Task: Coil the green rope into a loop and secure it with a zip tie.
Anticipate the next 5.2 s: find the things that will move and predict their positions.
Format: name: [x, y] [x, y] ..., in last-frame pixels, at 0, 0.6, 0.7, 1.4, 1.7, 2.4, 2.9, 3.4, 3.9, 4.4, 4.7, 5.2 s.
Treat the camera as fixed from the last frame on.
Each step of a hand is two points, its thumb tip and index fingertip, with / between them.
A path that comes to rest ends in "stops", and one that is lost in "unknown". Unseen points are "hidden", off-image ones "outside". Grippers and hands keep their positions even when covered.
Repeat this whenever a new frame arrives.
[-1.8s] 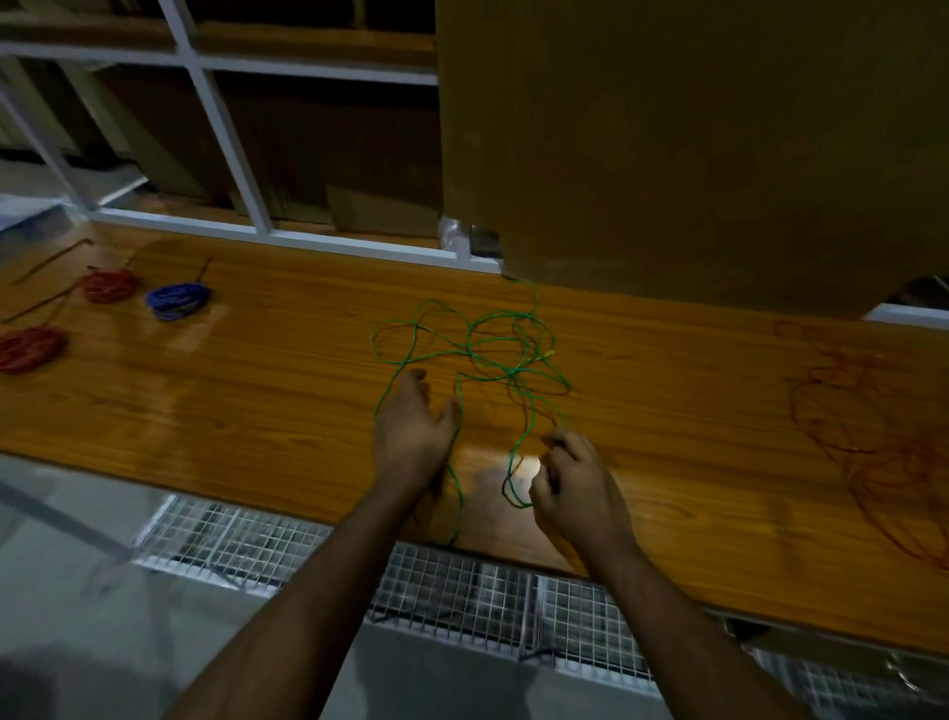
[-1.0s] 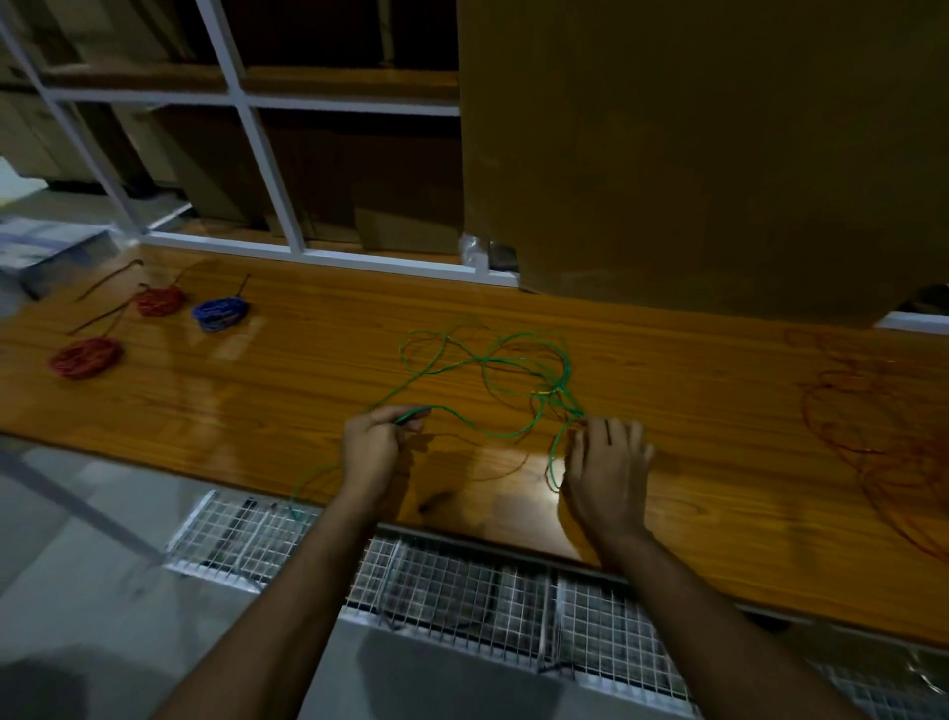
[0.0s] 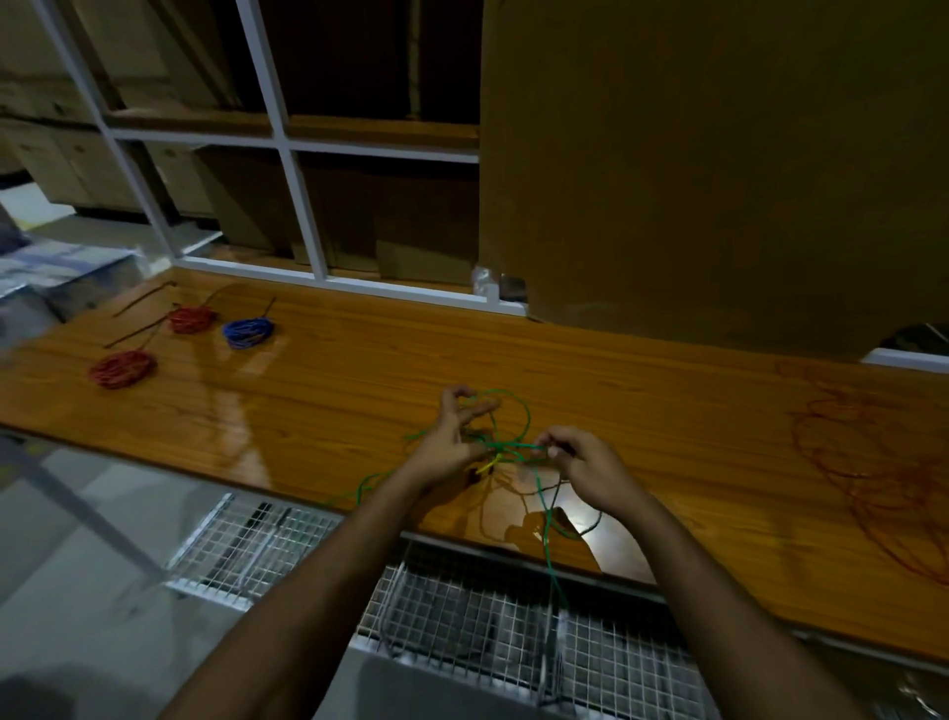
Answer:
green rope: [507, 448] [483, 474] [489, 479] [500, 335] [468, 293] [456, 283] [461, 309] [478, 324] [464, 272] [445, 279] [451, 282] [475, 313]
left hand: [485, 450]/[474, 398] [498, 395]/[490, 359] [493, 379]/[489, 351] [439, 303]/[451, 310] [416, 249]/[433, 252] [427, 258]/[452, 263] [449, 275]/[477, 288] [449, 276]/[452, 293] [414, 228]/[422, 243] [424, 233]/[443, 253] [416, 243]/[426, 256] [442, 263]/[445, 282]
right hand: [552, 449]/[535, 450] [573, 398]/[561, 394] [546, 392]/[542, 366] [507, 399]/[498, 394] [456, 445]/[445, 420] [483, 294]/[455, 286] [477, 272]/[480, 272] [467, 267]/[483, 300] [475, 374]/[473, 384] [469, 274]/[483, 266] [483, 321]/[470, 313] [462, 254]/[500, 288]

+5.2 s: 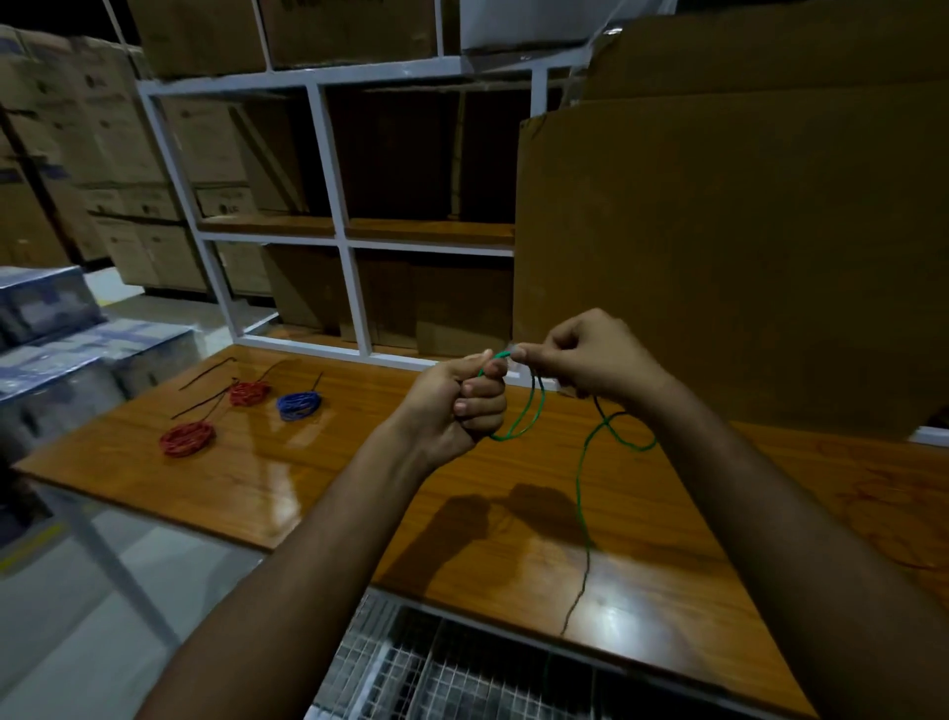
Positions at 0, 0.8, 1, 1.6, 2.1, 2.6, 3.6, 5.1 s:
green rope: [522, 398] [479, 357] [482, 368] [482, 356] [471, 355] [475, 391] [486, 362] [476, 362]
left hand: [493, 355]/[497, 372] [435, 325]/[438, 343] [443, 343]/[449, 367] [439, 339]/[442, 357] [435, 328]/[439, 343] [458, 352]/[466, 372] [450, 321]/[455, 344] [442, 324]/[446, 341]
right hand: [511, 347]/[543, 375] [542, 441]/[542, 439] [611, 370]/[602, 366] [529, 419]/[523, 432] [550, 442]/[545, 444] [504, 347]/[505, 346] [530, 439]/[533, 449] [535, 488]/[528, 482]

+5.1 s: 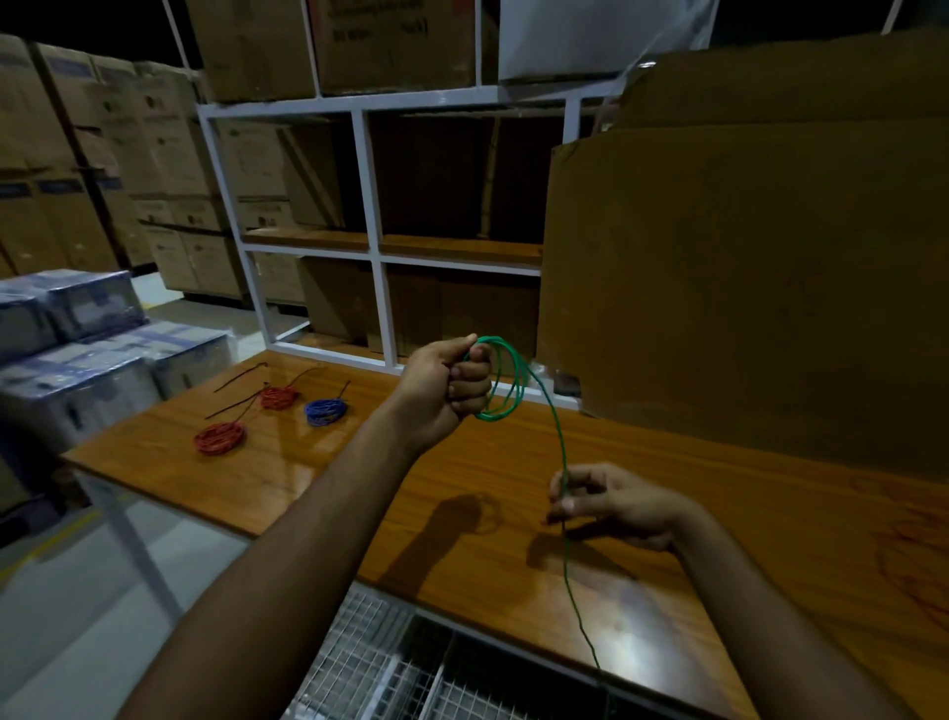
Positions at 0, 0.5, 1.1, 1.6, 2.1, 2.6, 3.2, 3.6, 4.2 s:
green rope: [503, 377] [512, 381] [536, 404] [503, 352] [512, 391] [531, 421] [480, 367] [488, 392] [507, 420]
left hand: [472, 339]/[476, 355] [490, 345]/[502, 362] [515, 363]/[524, 382] [467, 316]/[475, 331] [492, 349]/[504, 370] [507, 378]/[520, 401] [444, 333]/[449, 351] [470, 350]/[479, 373] [475, 369]/[482, 390]
right hand: [556, 504]/[549, 497] [533, 419]/[501, 403] [553, 345]/[578, 363] [550, 472]/[546, 481] [541, 388]/[539, 382] [537, 365]/[548, 376] [532, 477]/[537, 479] [515, 401]/[489, 385] [522, 391]/[505, 399]

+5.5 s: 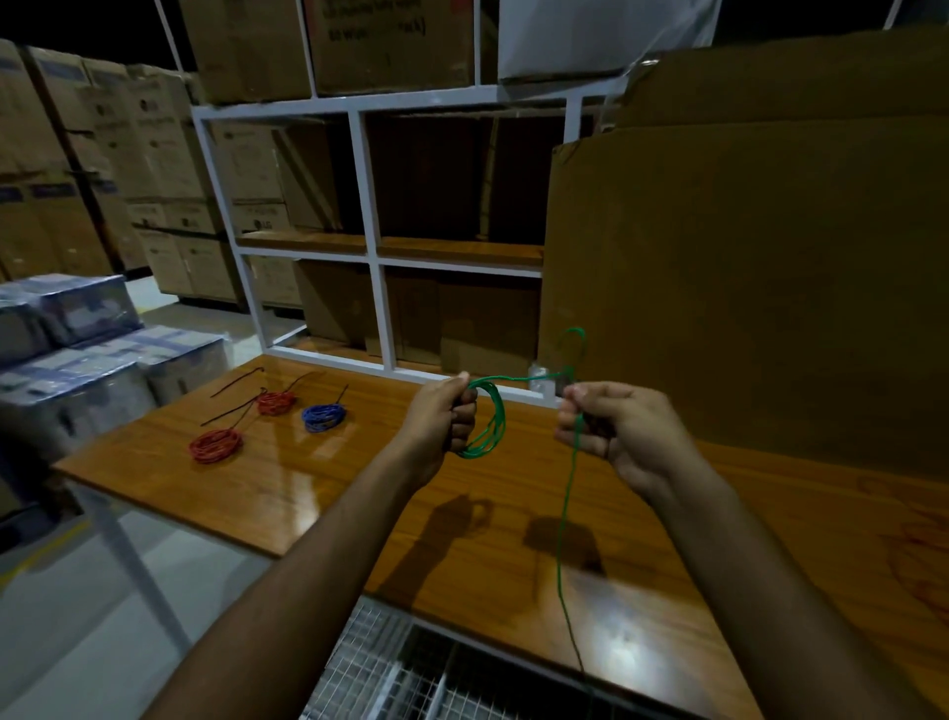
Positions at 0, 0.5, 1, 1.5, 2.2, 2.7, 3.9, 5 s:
green rope: [486, 416] [496, 408] [493, 436] [478, 389] [498, 439] [496, 422] [480, 385] [480, 408]
left hand: [463, 374]/[469, 401] [466, 365]/[472, 392] [469, 397]/[478, 423] [436, 357]/[443, 376] [488, 393]/[510, 416] [467, 385]/[477, 403] [444, 346]/[450, 371] [452, 368]/[454, 391]
right hand: [574, 396]/[565, 399] [538, 452]/[540, 453] [577, 382]/[567, 382] [562, 495]/[556, 503] [512, 405]/[525, 400] [506, 484]/[499, 491] [504, 512]/[502, 528] [525, 512]/[512, 514]

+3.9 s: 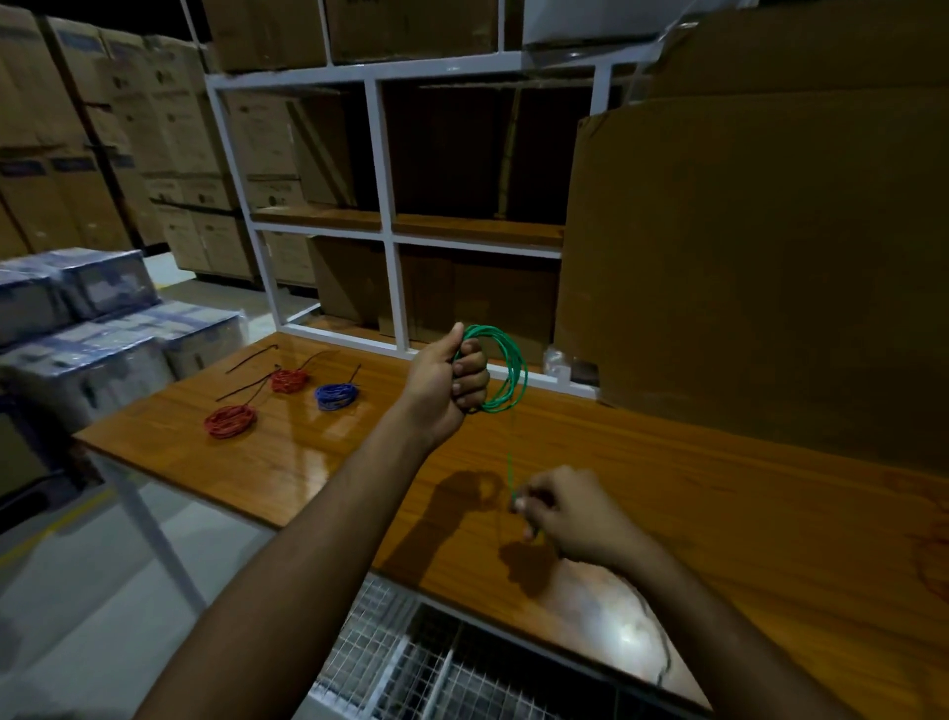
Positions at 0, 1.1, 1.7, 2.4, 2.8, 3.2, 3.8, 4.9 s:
green rope: [497, 368] [497, 391] [519, 435] [523, 419] [500, 382] [518, 436] [528, 467] [426, 442]
left hand: [461, 327]/[466, 352] [468, 349]/[471, 374] [498, 385]/[504, 414] [493, 370]/[497, 400] [462, 342]/[472, 365] [495, 384]/[504, 414] [498, 409]/[511, 441] [409, 389]/[413, 420]
right hand: [518, 498]/[516, 514] [540, 499]/[526, 501] [529, 415]/[559, 421] [558, 408]/[557, 441] [518, 485]/[528, 515] [521, 433]/[550, 430] [525, 388]/[566, 413] [431, 426]/[449, 440]

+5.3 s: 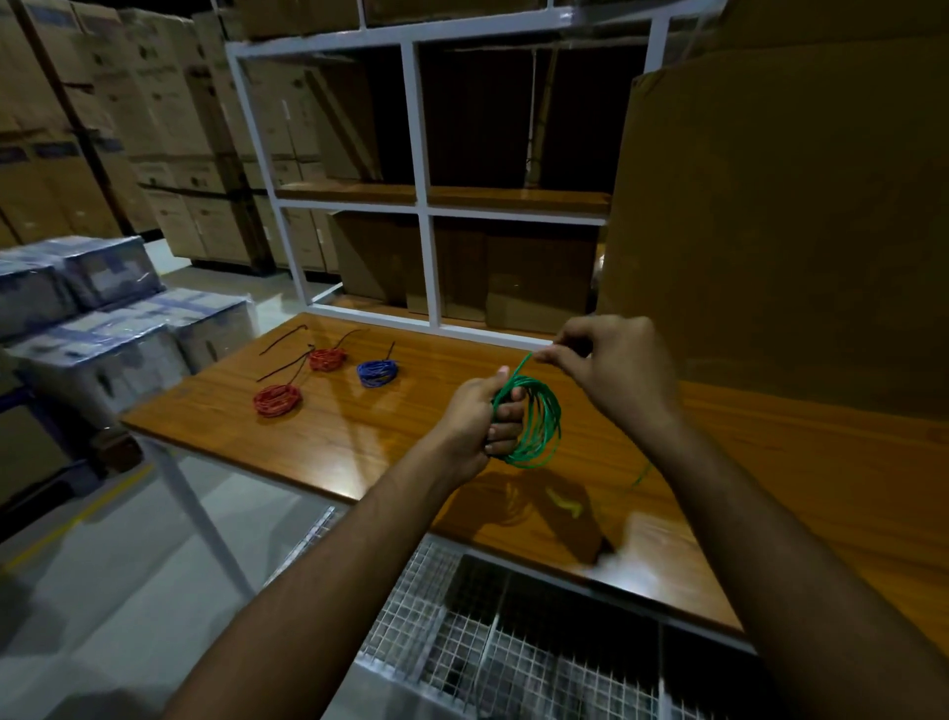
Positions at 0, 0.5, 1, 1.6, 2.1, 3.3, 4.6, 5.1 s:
green rope: [528, 420] [516, 370] [571, 400] [633, 418] [636, 425] [630, 446] [274, 489] [229, 381]
left hand: [505, 369]/[516, 397] [483, 328]/[487, 354] [551, 352]/[569, 383] [592, 371]/[612, 399] [606, 370]/[622, 404] [593, 386]/[621, 421] [242, 453]/[255, 480] [206, 362]/[211, 373]
right hand: [534, 345]/[553, 351] [576, 415]/[573, 431] [581, 413]/[580, 401] [631, 350]/[621, 347] [667, 361]/[676, 359] [638, 425]/[635, 455] [289, 447]/[300, 464] [241, 358]/[236, 371]

